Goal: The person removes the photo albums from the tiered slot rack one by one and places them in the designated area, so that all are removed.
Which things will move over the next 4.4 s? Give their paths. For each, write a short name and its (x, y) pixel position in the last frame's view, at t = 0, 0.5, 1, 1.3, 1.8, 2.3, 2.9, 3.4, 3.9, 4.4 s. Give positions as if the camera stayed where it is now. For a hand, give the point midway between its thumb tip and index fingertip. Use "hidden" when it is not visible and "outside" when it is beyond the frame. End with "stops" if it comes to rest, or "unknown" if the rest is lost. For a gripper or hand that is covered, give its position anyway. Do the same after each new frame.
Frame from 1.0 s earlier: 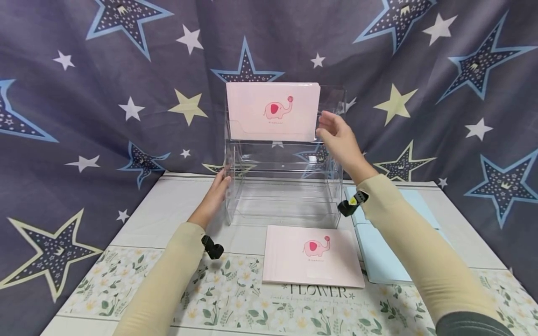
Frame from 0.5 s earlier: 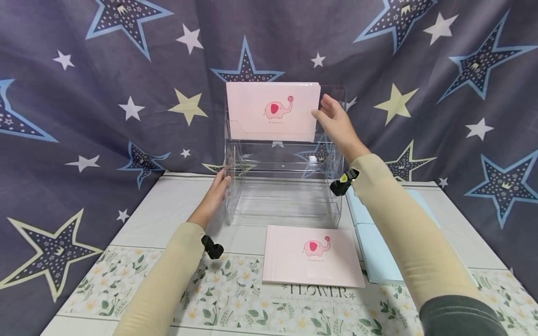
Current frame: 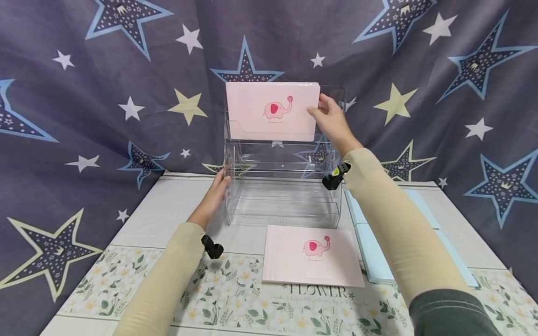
pink elephant photo album: (272, 112) (272, 113) (271, 113) (272, 114) (275, 113) (281, 101) (290, 95) (288, 108) (287, 141) (286, 179)
right hand: (309, 101) (302, 107) (294, 109) (294, 108) (297, 105) (305, 94) (318, 88) (318, 99) (317, 126) (312, 161)

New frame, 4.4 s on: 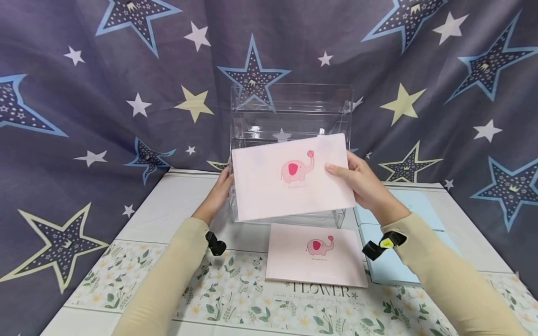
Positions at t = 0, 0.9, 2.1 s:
pink elephant photo album: (293, 177) (272, 240) (230, 244)
right hand: (319, 160) (291, 216) (242, 230)

